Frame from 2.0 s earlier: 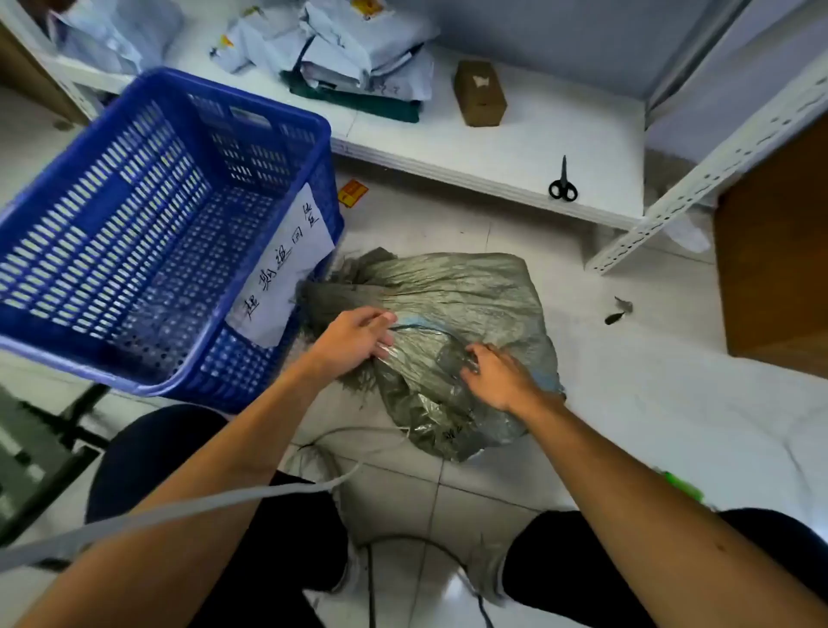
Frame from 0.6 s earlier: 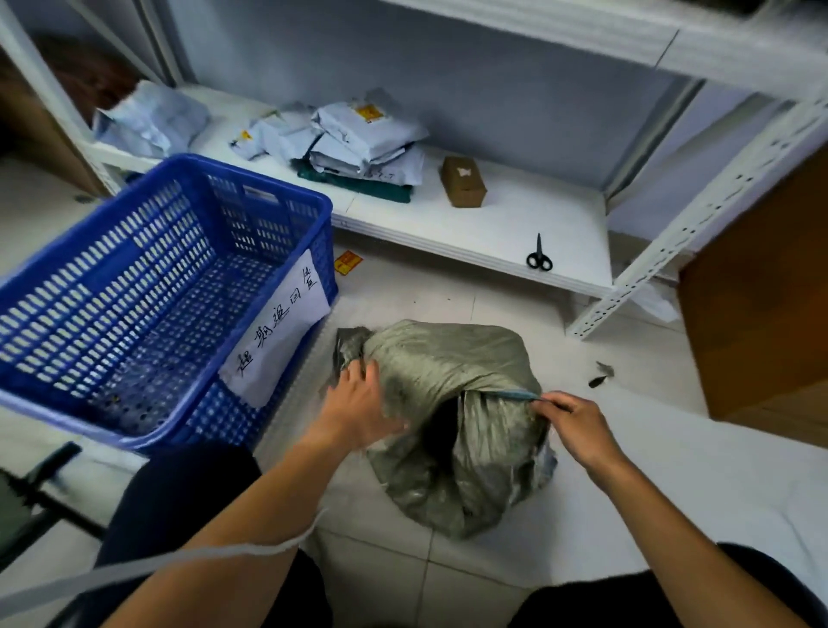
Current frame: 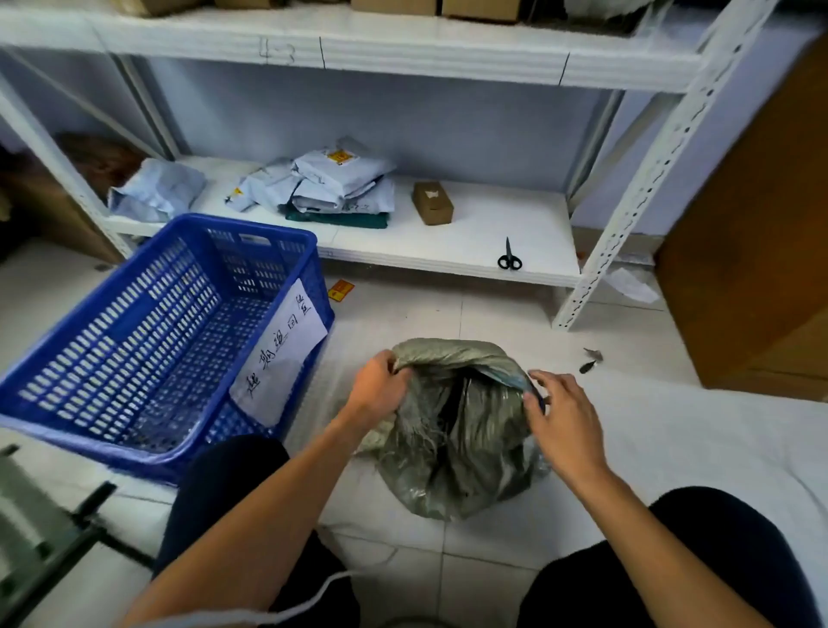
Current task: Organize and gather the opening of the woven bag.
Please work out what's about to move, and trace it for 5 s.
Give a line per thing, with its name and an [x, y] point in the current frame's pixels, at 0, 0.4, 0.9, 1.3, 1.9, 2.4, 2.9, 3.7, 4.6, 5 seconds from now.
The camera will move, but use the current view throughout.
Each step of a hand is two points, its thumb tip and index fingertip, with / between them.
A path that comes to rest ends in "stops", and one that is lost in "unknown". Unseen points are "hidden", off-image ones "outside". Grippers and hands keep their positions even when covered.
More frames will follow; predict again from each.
green woven bag: [455, 425] [459, 461] [494, 456] [484, 457] [464, 429] [468, 407] [485, 382] [472, 418] [464, 402] [476, 397]
left hand: [407, 369]/[403, 374] [500, 349]/[482, 367] [463, 546]/[415, 441] [385, 410]/[392, 421] [380, 313]/[393, 348] [294, 296]/[318, 303] [289, 232]/[291, 241] [360, 311]/[351, 322] [280, 247]/[298, 263] [309, 234]/[313, 244]
right hand: [526, 397]/[529, 382] [468, 423]/[477, 405] [573, 396]/[560, 385] [589, 401]/[576, 392] [559, 386]/[632, 334] [657, 401]/[639, 387] [694, 331]/[693, 333] [657, 366]/[650, 377] [715, 306]/[717, 339] [700, 324]/[695, 307]

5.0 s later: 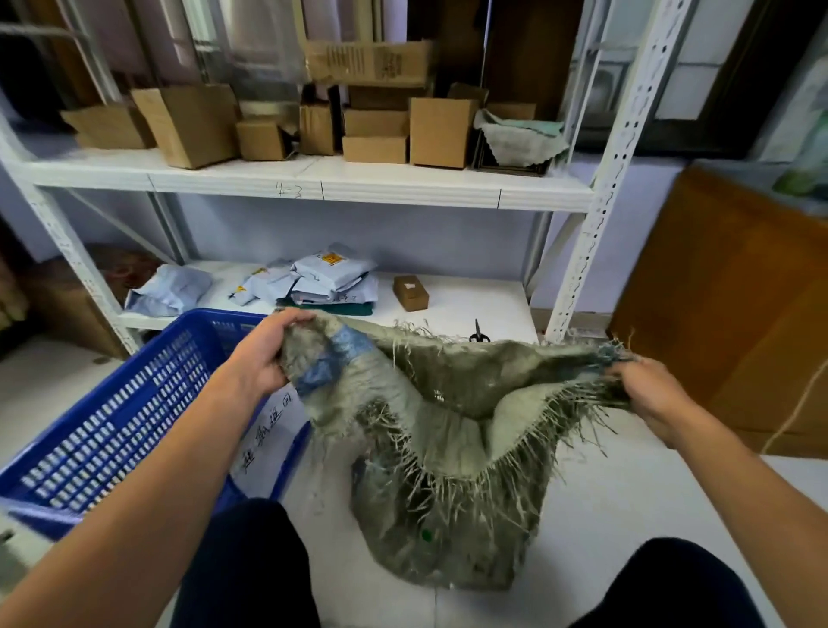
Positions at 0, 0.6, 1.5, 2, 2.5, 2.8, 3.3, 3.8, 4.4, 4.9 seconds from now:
green woven bag: [446, 440] [439, 473] [428, 473] [431, 445] [437, 443] [437, 448] [438, 442] [440, 423] [439, 426] [441, 431]
left hand: [317, 318]/[320, 324] [304, 374]/[283, 380] [256, 403]/[246, 420] [250, 365]/[271, 358] [278, 366]/[276, 373] [294, 364]/[277, 380] [290, 361]/[305, 350] [280, 321]/[294, 309] [302, 338]/[298, 337] [310, 334]/[296, 339]
right hand: [608, 373]/[607, 363] [585, 377]/[576, 368] [594, 394]/[608, 389] [600, 364]/[596, 351] [572, 372]/[584, 374] [577, 371]/[594, 374] [585, 367]/[580, 374] [608, 340]/[595, 345] [581, 342]/[576, 335] [560, 337]/[578, 334]

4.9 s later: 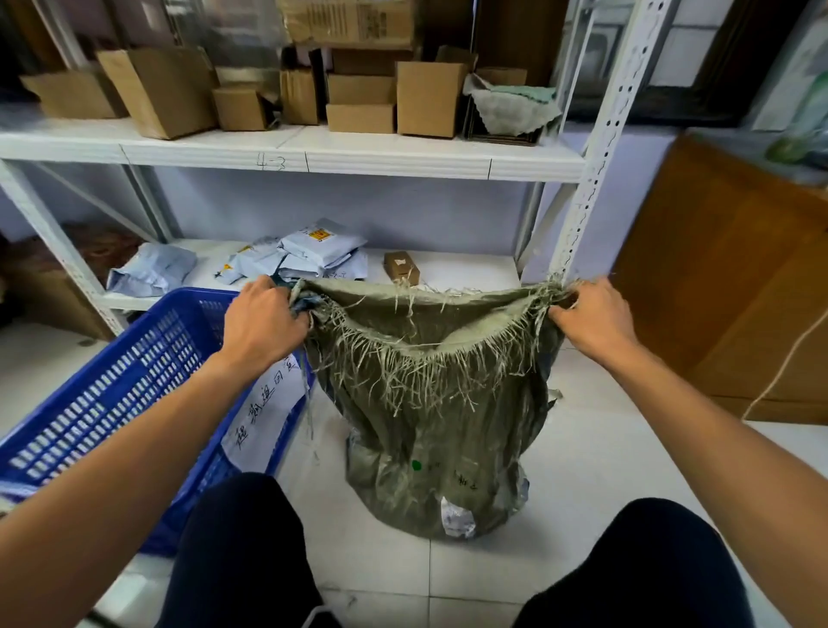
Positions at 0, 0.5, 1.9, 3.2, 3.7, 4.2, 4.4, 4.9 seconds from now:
green woven bag: [432, 401] [433, 394] [430, 406] [434, 423] [434, 417] [436, 427] [434, 438] [435, 438]
left hand: [298, 308]/[284, 314] [292, 284]/[322, 284] [339, 296]/[348, 298] [378, 314]/[372, 320] [389, 328]/[389, 323] [410, 334]/[392, 308] [414, 338]/[414, 344] [417, 369]/[414, 342]
right hand: [551, 307]/[569, 304] [549, 300]/[531, 311] [538, 322]/[521, 322] [499, 327]/[494, 337] [480, 329]/[485, 331] [479, 337]/[487, 352] [457, 337]/[460, 351] [465, 352]/[477, 350]

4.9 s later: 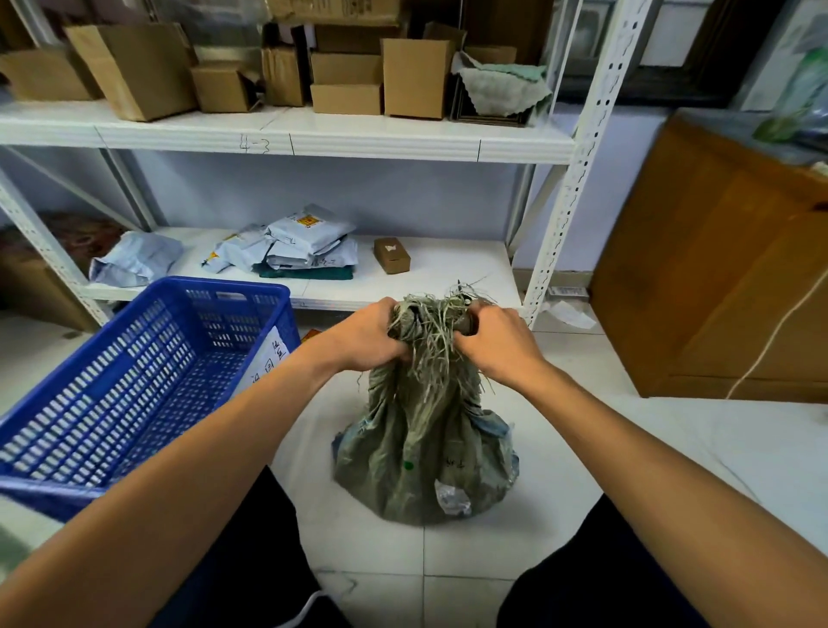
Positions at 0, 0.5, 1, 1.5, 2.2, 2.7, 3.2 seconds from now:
green woven bag: [426, 421] [424, 429] [421, 435] [415, 437] [423, 437] [431, 428] [411, 417]
left hand: [407, 353]/[403, 325] [426, 321]/[409, 338] [431, 313]/[429, 316] [416, 326]/[426, 307] [439, 424]/[441, 410] [467, 422]/[462, 404] [417, 354]/[432, 371]
right hand: [454, 335]/[466, 332] [449, 336]/[466, 351] [431, 344]/[417, 341] [425, 368]/[413, 353] [417, 367]/[416, 366] [445, 345]/[444, 351] [416, 421]/[422, 392]

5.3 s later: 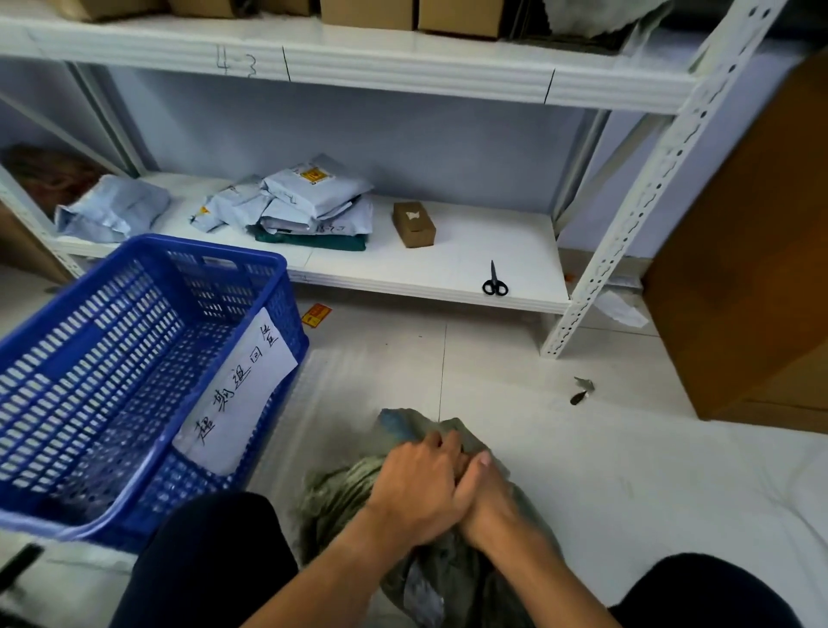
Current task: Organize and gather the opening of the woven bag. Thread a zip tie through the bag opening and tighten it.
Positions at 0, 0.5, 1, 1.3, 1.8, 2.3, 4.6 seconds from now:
green woven bag: [433, 518] [433, 562] [505, 573] [506, 547] [421, 450] [424, 407] [380, 351]
left hand: [492, 456]/[460, 450] [510, 458]/[452, 453] [543, 510]/[500, 499] [507, 507]/[493, 512] [471, 354]/[489, 413] [472, 349]/[474, 370] [418, 348]/[419, 353]

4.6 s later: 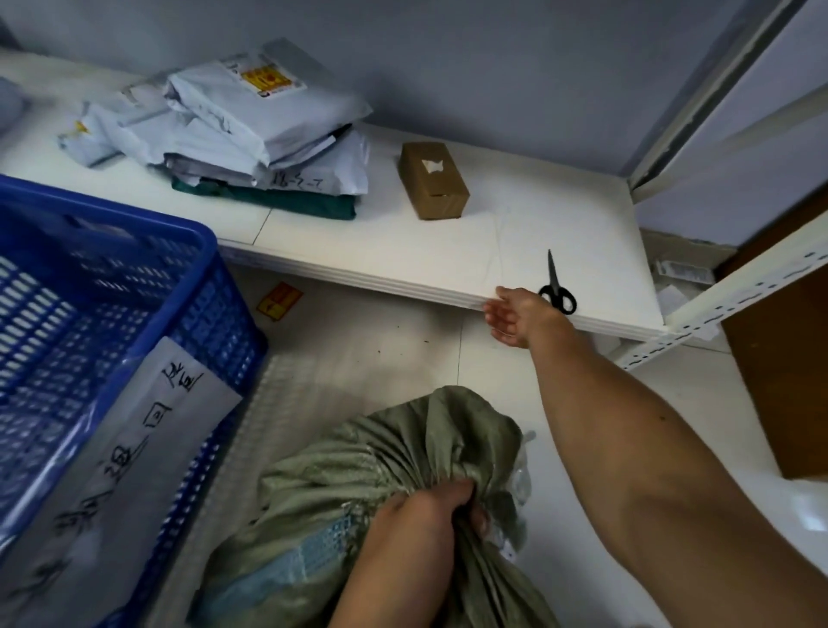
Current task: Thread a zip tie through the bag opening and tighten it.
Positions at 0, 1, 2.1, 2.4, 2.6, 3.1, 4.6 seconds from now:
green woven bag: [388, 505] outside outside outside outside outside outside
white zip tie: [498, 265] [736, 470] [573, 584] [570, 613] [602, 600] [583, 562] [632, 557]
left hand: [466, 490]/[480, 542] [593, 546]/[581, 602] outside outside outside [555, 570]/[539, 580] [558, 546]/[563, 578]
right hand: [495, 292]/[486, 305] [778, 556]/[726, 567] [605, 620]/[583, 559] outside/[588, 608] outside/[635, 627] [617, 626]/outside [641, 579]/[629, 607]

